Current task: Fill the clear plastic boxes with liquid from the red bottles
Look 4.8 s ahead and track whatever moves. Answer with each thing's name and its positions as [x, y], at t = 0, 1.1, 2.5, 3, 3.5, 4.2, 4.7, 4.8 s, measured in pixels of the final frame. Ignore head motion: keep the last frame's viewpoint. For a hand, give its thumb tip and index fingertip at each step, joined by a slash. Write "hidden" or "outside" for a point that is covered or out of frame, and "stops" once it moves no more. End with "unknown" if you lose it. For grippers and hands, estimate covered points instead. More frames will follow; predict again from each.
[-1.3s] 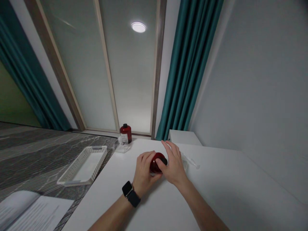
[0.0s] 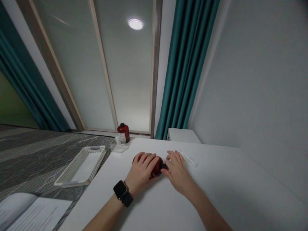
black bottle cap: [165, 167] [164, 166] [166, 166] [166, 167] [174, 165] [192, 170] stops
left hand: [157, 172]/[160, 158] [159, 176]/[159, 158] [160, 177]/[159, 158] [159, 177]/[159, 157] [158, 175]/[155, 154] stops
right hand: [162, 167]/[163, 167] [165, 171]/[161, 162] [166, 170]/[164, 160] [166, 170]/[162, 164] [174, 166]/[174, 163] [194, 172]/[190, 164] [191, 170]/[189, 162] [186, 171]/[185, 159]

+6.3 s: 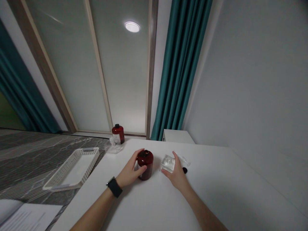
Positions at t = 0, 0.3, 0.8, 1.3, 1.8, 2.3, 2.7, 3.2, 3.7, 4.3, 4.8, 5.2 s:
left hand: [146, 165]/[145, 149] [151, 170]/[144, 149] [151, 169]/[145, 152] [149, 167]/[144, 149] [146, 172]/[147, 154] [145, 177]/[149, 157] [145, 179]/[150, 158] [146, 177]/[149, 156] [147, 175]/[149, 155] [148, 174]/[148, 155] [149, 174]/[148, 155] [150, 174]/[147, 154]
right hand: [164, 169]/[172, 152] [164, 169]/[172, 153] [163, 171]/[168, 158] [162, 173]/[168, 156] [162, 172]/[168, 157] [162, 176]/[166, 157] [161, 179]/[165, 157] [161, 179]/[167, 153] [163, 176]/[168, 151] [162, 173]/[165, 150] [164, 171]/[164, 148] [164, 169]/[162, 146]

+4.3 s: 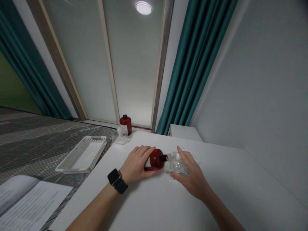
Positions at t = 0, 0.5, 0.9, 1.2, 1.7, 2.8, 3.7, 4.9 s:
clear plastic box: [177, 164] [178, 162] [179, 160] [178, 159] [178, 158] stops
right hand: [171, 171]/[176, 146] [174, 169]/[175, 144] [174, 167]/[174, 142] [174, 167]/[172, 141] [173, 166]/[171, 139] [174, 165]/[171, 139] stops

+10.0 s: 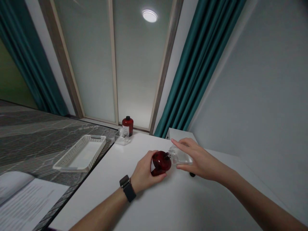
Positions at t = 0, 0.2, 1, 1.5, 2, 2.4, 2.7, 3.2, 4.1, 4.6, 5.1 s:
left hand: [164, 174]/[161, 153] [164, 175]/[162, 154] [165, 177]/[162, 156] [166, 178]/[163, 157] [166, 180]/[163, 157] stops

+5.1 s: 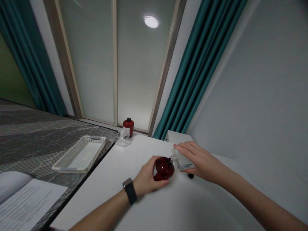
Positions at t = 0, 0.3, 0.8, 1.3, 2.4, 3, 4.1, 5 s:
dark red bottle: [164, 169] [164, 169] [163, 169] [163, 169] [164, 170] [165, 173] [165, 175] [166, 177]
clear plastic box: [183, 159] [182, 159] [182, 159] [182, 158] [182, 158] [182, 161] [184, 158] [176, 149]
left hand: [167, 182]/[165, 160] [167, 182]/[165, 160] [167, 182]/[164, 160] [167, 182]/[164, 159] [167, 182]/[164, 160] [169, 185]/[164, 162] [170, 189]/[165, 164] [157, 156]/[157, 151]
right hand: [181, 168]/[172, 147] [182, 167]/[172, 148] [184, 167]/[172, 148] [183, 165]/[171, 148] [183, 165]/[171, 149] [182, 171]/[170, 150] [182, 169]/[177, 145] [173, 154]/[180, 142]

